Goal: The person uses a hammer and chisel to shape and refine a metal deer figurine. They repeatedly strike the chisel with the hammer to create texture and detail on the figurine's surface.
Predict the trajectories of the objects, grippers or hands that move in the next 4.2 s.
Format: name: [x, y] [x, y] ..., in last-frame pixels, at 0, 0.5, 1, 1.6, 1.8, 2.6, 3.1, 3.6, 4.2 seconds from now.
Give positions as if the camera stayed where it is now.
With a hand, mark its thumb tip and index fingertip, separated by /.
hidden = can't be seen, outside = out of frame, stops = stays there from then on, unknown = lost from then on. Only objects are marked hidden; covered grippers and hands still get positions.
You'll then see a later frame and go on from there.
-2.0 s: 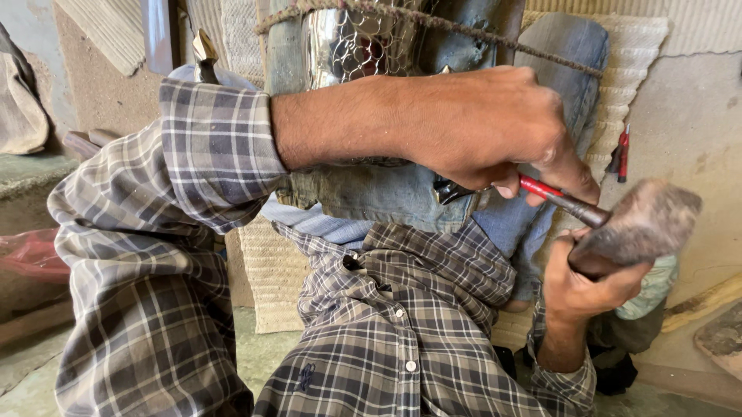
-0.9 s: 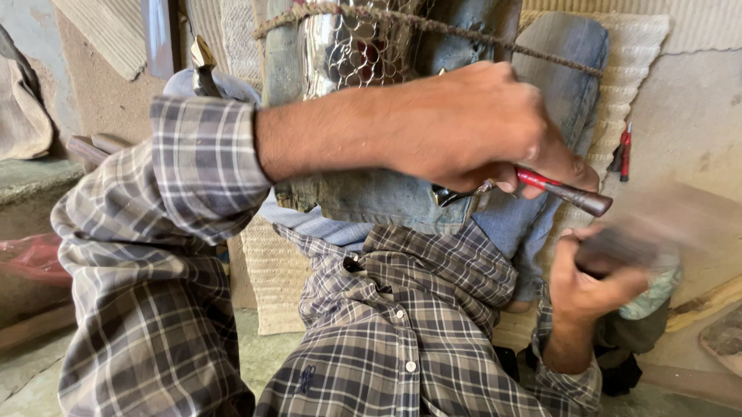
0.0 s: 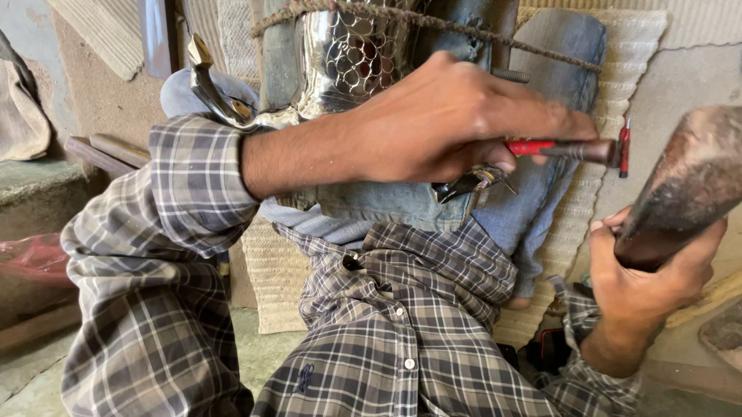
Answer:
red-handled chisel: [556, 149] [558, 172] [555, 166] [553, 160] [549, 170] [536, 165] [551, 124] [542, 171] [538, 169]
dark wooden mallet block: [682, 185] [679, 250] [645, 200] [651, 213] [660, 224] [679, 258] [660, 213] [659, 224] [652, 240]
left hand: [516, 155]/[586, 129] [513, 179]/[595, 153] [506, 176]/[588, 143] [501, 169]/[576, 150] [505, 172]/[586, 149] [492, 161]/[566, 142] [512, 141]/[565, 122] [497, 174]/[574, 154] [490, 178]/[572, 154]
right hand: [606, 227]/[702, 209] [605, 237]/[735, 251] [593, 240]/[695, 230] [560, 237]/[660, 228] [580, 236]/[701, 245] [604, 237]/[720, 242] [571, 226]/[668, 213] [571, 231]/[679, 228] [578, 232]/[695, 237]

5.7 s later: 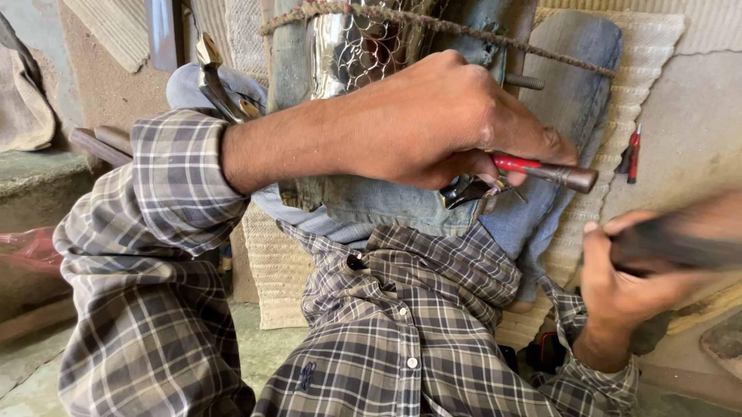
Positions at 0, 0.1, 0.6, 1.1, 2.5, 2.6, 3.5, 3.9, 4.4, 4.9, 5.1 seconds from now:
red-handled chisel: [543, 170] [543, 160] [536, 198] [452, 40] [317, 79] [327, 75] [358, 68] [374, 79] [397, 105] [407, 147] [374, 151]
dark wooden mallet block: [678, 243] [644, 197] [662, 281] [666, 179] [507, 149] stops
engraved metal animal figurine: [366, 49] [366, 49] [366, 49] [366, 49] [408, 66] [415, 60] [388, 23] [361, 20] stops
braided rope: [438, 24] [438, 24] [438, 24] [438, 24] [438, 24] [438, 24] [480, 98] [490, 71] [403, 190] [288, 99] [288, 99]
left hand: [499, 181]/[580, 150] [502, 176]/[577, 141] [488, 195]/[537, 192] [418, 71]/[463, 35] [338, 103]/[324, 48] [348, 100]/[329, 40] [369, 96]/[351, 41] [374, 106]/[360, 56] [375, 131]/[385, 87] [374, 167]/[388, 120] [364, 148]/[378, 125]
right hand: [598, 231]/[712, 228] [595, 232]/[676, 225] [593, 237]/[697, 269] [579, 203]/[682, 189] [631, 80]/[669, 17] [665, 41]/outside [700, 116]/[683, 103] [620, 99]/[626, 108] [432, 220]/[450, 197] [514, 235]/[530, 211] [618, 366]/[668, 330]

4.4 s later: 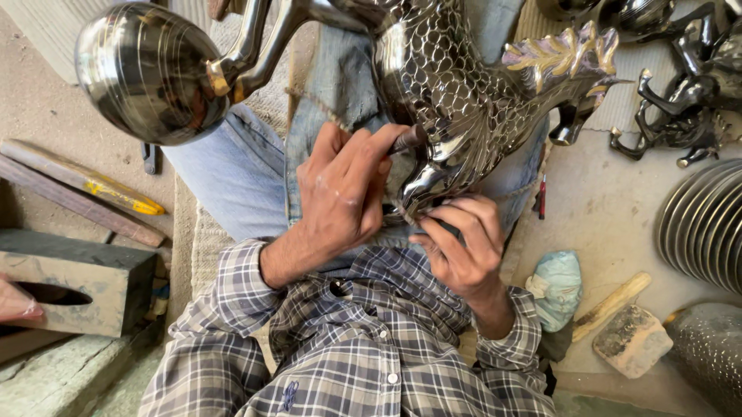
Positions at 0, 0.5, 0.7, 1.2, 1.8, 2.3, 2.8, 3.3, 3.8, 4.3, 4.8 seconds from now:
red-handled chisel: [405, 140] [406, 175] [380, 176] [466, 264] [498, 220] [505, 227] [493, 228] [497, 257] [500, 265] stops
engraved metal animal figurine: [431, 76] [431, 76] [431, 76] [431, 76] [431, 76] [426, 77] [430, 94] stops
braided rope: [400, 211] [309, 125] [309, 125] [309, 125] [309, 125] [309, 125] [380, 234] [375, 227] [361, 225] [336, 236] [335, 237]
left hand: [379, 160]/[401, 124] [371, 191]/[396, 151] [366, 173]/[391, 154] [437, 272]/[451, 245] [388, 250]/[375, 238] [383, 245]/[362, 228] [365, 229]/[348, 204] [375, 247]/[337, 223] [314, 213]/[303, 199] [304, 128]/[316, 138] [314, 139]/[319, 136]
right hand: [412, 240]/[426, 221] [488, 248]/[498, 229] [578, 335]/[607, 302] [465, 279]/[471, 253] [476, 210]/[526, 203] [489, 212]/[534, 212] [476, 215]/[498, 219] [474, 226]/[484, 236] [473, 228]/[482, 241] [482, 230]/[488, 244] [481, 229]/[485, 242]

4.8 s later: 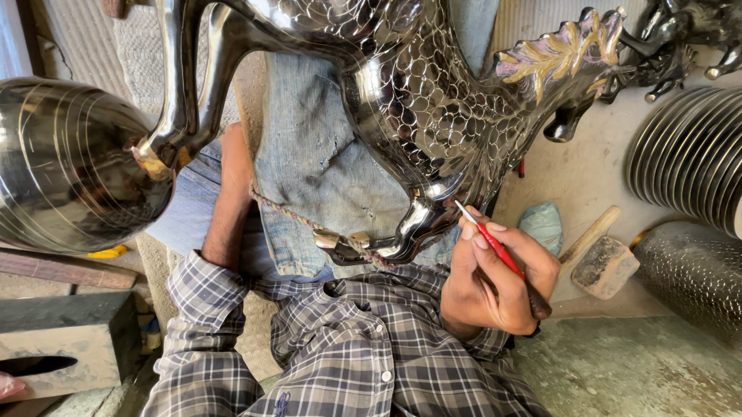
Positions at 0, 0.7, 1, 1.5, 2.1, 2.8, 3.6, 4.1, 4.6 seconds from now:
red-handled chisel: [501, 253] [492, 262] [490, 262] [484, 263] [517, 239] [516, 239] [516, 239] [508, 241] [509, 241]
left hand: [270, 124]/[275, 118] [270, 124]/[274, 119] [270, 125]/[273, 120] [272, 125]/[273, 124] [264, 113]/[264, 105] stops
right hand: [472, 216]/[478, 233] [462, 229]/[473, 240] [460, 223]/[472, 234] [458, 227]/[470, 238] [469, 202]/[485, 216] [468, 208]/[483, 221] [466, 217]/[482, 221] [458, 213]/[472, 225] [455, 222]/[472, 232]

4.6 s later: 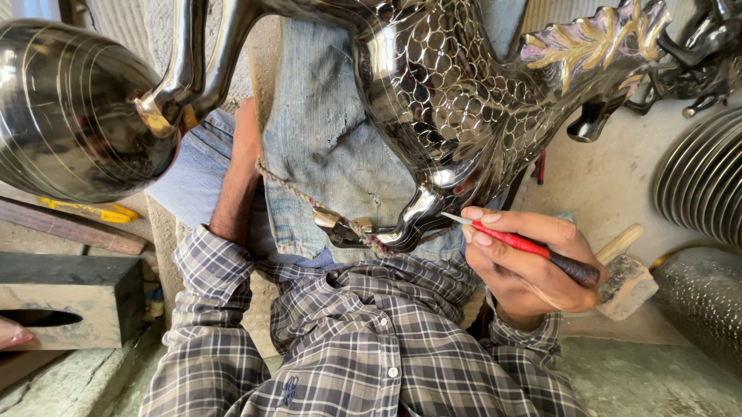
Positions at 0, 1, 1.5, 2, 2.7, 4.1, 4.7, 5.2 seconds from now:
red-handled chisel: [522, 244] [485, 274] [482, 266] [527, 226] [526, 239] [539, 226] [538, 236] [512, 246]
braided rope: [320, 207] [305, 217] [304, 217] [275, 177] stops
left hand: [296, 99]/[289, 92] [276, 97]/[276, 77] [267, 120]/[266, 134] [354, 277]/[333, 240] [375, 275]/[361, 230] [379, 279]/[364, 231] [380, 278]/[365, 229] [382, 273]/[368, 225]
right hand: [468, 220]/[484, 232] [452, 234]/[462, 243] [439, 232]/[458, 246] [479, 193]/[497, 209] [476, 200]/[493, 217] [475, 200]/[495, 210] [476, 217]/[495, 220] [468, 207]/[485, 225]

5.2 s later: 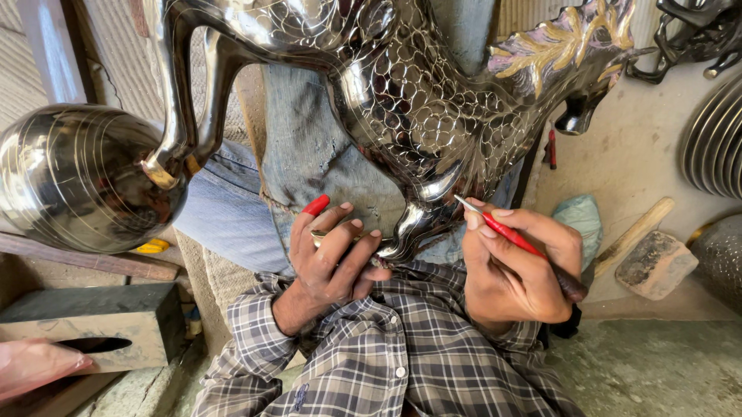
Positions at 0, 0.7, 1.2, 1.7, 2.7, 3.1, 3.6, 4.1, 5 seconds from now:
red-handled chisel: [518, 242] [518, 241] [515, 250] [506, 255] [570, 210] [539, 159] [537, 163] [540, 143] [419, 202]
engraved metal animal figurine: [397, 95] [398, 94] [400, 94] [399, 94] [417, 85] [429, 72] [422, 72] [422, 70] [383, 82]
left hand: [395, 278]/[377, 232] [397, 279]/[377, 232] [397, 279]/[380, 233] [398, 278]/[379, 233] [411, 272]/[393, 229] [421, 261]/[402, 218] [417, 262]/[397, 218] [412, 261]/[390, 223] [436, 217]/[433, 187]
right hand: [471, 207]/[489, 223] [469, 202]/[489, 220] [473, 208]/[486, 225] [465, 213]/[478, 228] [506, 231]/[487, 208] [497, 218]/[483, 197] [502, 219]/[493, 200] [507, 210]/[500, 192] [540, 180]/[571, 154]

